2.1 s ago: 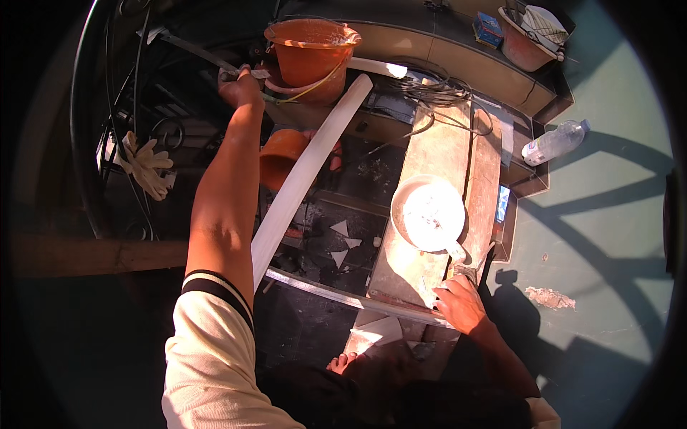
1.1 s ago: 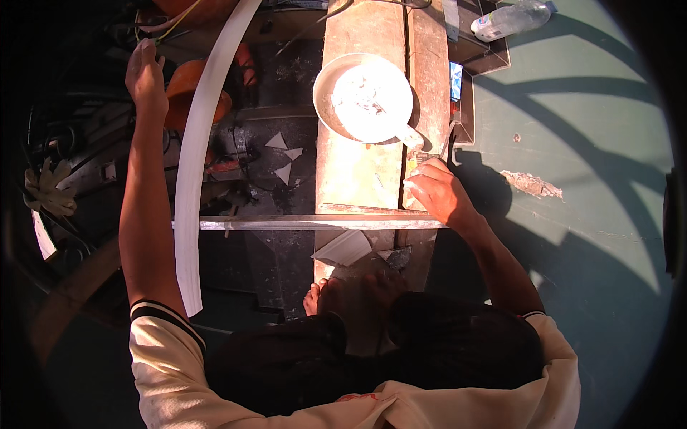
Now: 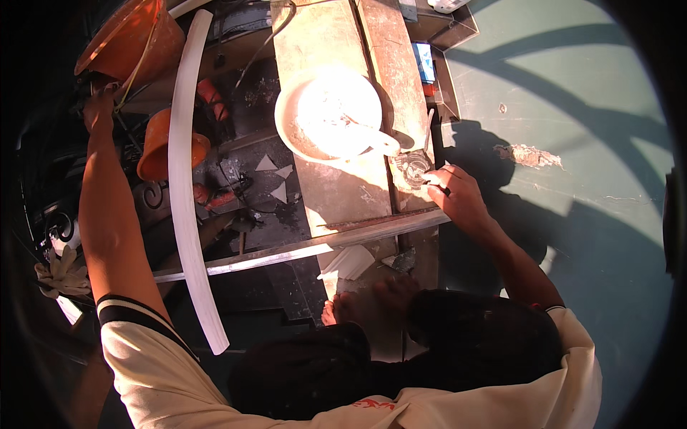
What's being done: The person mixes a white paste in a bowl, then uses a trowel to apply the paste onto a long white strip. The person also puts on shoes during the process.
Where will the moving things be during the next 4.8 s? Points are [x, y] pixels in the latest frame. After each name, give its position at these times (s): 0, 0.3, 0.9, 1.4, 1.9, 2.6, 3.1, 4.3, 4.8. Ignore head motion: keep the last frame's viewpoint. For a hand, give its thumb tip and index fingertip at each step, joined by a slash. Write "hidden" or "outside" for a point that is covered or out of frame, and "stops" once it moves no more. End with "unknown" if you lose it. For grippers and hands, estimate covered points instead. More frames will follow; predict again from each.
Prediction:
white bowl of paste: [328, 114] [328, 114] [328, 114] [328, 114] [334, 120] [338, 139] [348, 145] [326, 159] [325, 163]
narrow putty knife with crusted grey handle: hidden [96, 88] [123, 148] [347, 203] [347, 210] stops
small paste-covered mixing trowel: [360, 128] [360, 128] hidden hidden [357, 130] [347, 158] [356, 154] [346, 156] [337, 167]
left hand: [108, 85]/[103, 89] [86, 91]/[79, 97] [95, 212]/[92, 189] [325, 213]/[329, 195] [286, 108]/[287, 108] [301, 133]/[316, 134] [327, 155]/[321, 140] [316, 182]/[300, 143] [312, 182]/[297, 147]
right hand: [431, 190]/[431, 178] [421, 193]/[413, 157] [424, 176]/[426, 151] [422, 192]/[421, 189] [369, 152]/[361, 126] [371, 172]/[361, 153] [378, 168]/[369, 150] [361, 172]/[354, 145] [356, 182]/[348, 160]

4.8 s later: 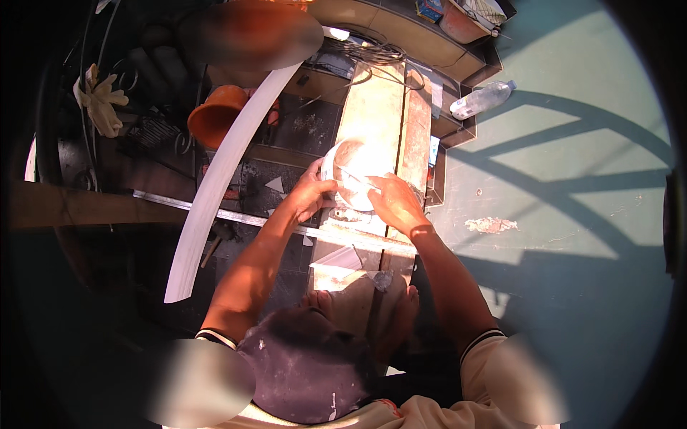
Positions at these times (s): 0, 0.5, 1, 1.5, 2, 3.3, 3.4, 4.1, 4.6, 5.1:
white bowl of paste: [355, 174] [362, 174] [356, 159] [360, 161] [359, 168] [365, 169] [365, 166] [369, 166] [359, 173] [357, 164]
small paste-covered mixing trowel: [362, 180] [380, 181] [359, 184] [379, 171] [375, 167] [370, 171] [374, 161] [382, 156] [367, 163] [380, 179]
left hand: [340, 183]/[334, 160] [335, 162]/[336, 167] [339, 169]/[333, 163] [347, 175]/[337, 154] [337, 173]/[331, 163] [349, 175]/[342, 160] [350, 174]/[343, 159] [352, 174]/[345, 158] [337, 166]/[334, 170] [334, 168]/[329, 162]
right hand: [373, 193]/[370, 180] [392, 194]/[390, 186] [366, 199]/[363, 187] [384, 180]/[384, 169] [385, 179]/[384, 168] [376, 177]/[374, 166] [379, 169]/[377, 158] [386, 168]/[383, 156] [384, 177]/[380, 170] [390, 180]/[386, 178]

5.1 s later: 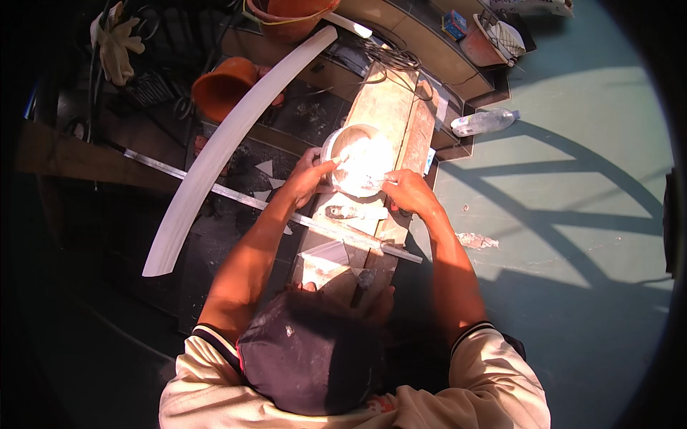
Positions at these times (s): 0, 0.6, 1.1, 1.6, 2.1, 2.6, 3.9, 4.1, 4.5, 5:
small paste-covered mixing trowel: [379, 179] [356, 180] [373, 184] [353, 182] [362, 179] [367, 176] [351, 176] [359, 175] [375, 180] [362, 170]
right hand: [389, 181]/[384, 179] [374, 186]/[373, 173] [382, 188]/[380, 182] [369, 189]/[368, 177] [376, 186]/[373, 177] [378, 185]/[376, 184] [374, 181]/[369, 171] [374, 179]/[368, 170] [383, 184]/[381, 185] [372, 183]/[372, 179]

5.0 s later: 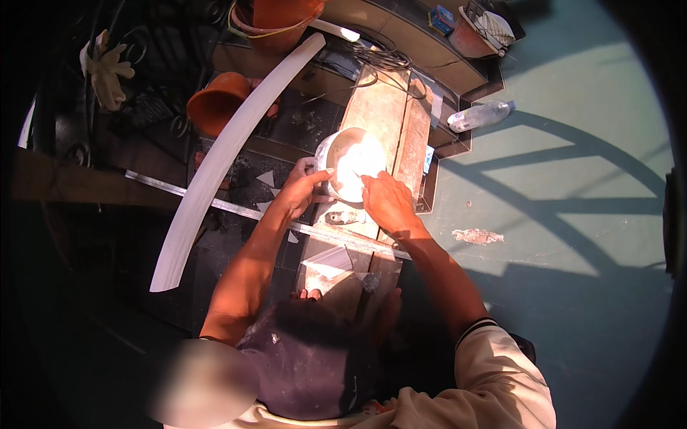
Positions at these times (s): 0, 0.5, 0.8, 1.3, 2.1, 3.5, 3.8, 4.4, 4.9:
white bowl of paste: [351, 164] [354, 165] [359, 167] [354, 165] [357, 167] [371, 141] stops
small paste-covered mixing trowel: [359, 175] [376, 175] [386, 179] [362, 181] [369, 187] [373, 155] [373, 155] [373, 155] hidden
left hand: [331, 171]/[322, 163] [333, 173]/[325, 154] [338, 172]/[332, 151] [333, 170]/[328, 151] [336, 175]/[330, 153] [315, 142]/[309, 145] [296, 282]/[285, 276] outside/[288, 386] [570, 9]/outside
right hand: [370, 187]/[370, 183] [379, 184]/[378, 176] [390, 185]/[389, 188] [378, 181]/[371, 181] [382, 188]/[380, 183] [436, 148]/[440, 151] [466, 262]/[463, 242] [607, 245]/[588, 241] [598, 69]/[599, 68]

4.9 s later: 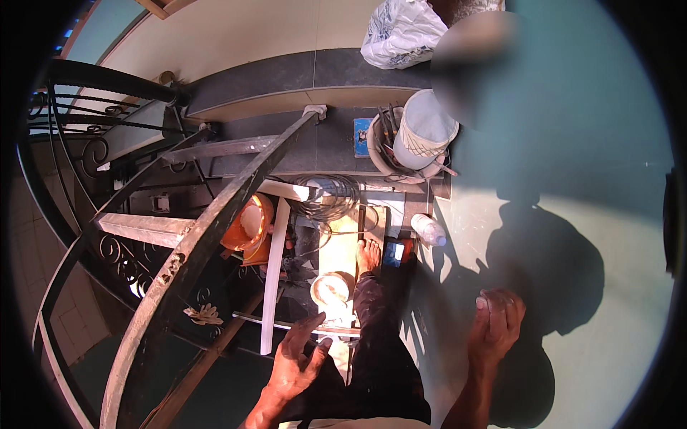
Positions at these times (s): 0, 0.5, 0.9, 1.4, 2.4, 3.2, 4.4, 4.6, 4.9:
left hand: [327, 344]/[318, 318] [356, 227]/[338, 193] [335, 208]/[323, 187] [253, 96]/[251, 101] outside [304, 7]/[309, 10] [288, 28]/[297, 27] [293, 28]/[303, 27] [294, 31]/[306, 33]
right hand: [478, 299]/[484, 296] [493, 293]/[499, 280] [513, 172]/[496, 205] unknown

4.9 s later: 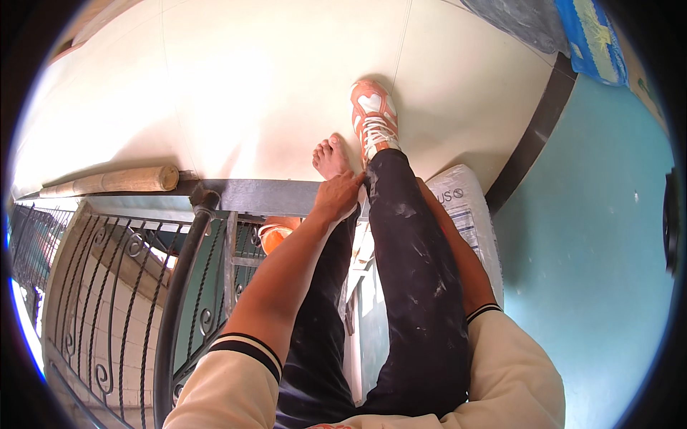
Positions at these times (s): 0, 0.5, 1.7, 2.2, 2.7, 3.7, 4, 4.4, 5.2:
orange and white sneaker: [375, 120] [374, 119] [394, 120] stops
orange and white sneaker: hidden hidden hidden hidden hidden [310, 85] [324, 110] [334, 97] [338, 95]
left hand: [353, 186]/[364, 175] [364, 193]/[365, 189] [333, 197]/[339, 182] [311, 183]/[308, 163] unknown
right hand: [396, 193]/[398, 191] [398, 199]/[399, 197] [471, 165]/[469, 160] unknown

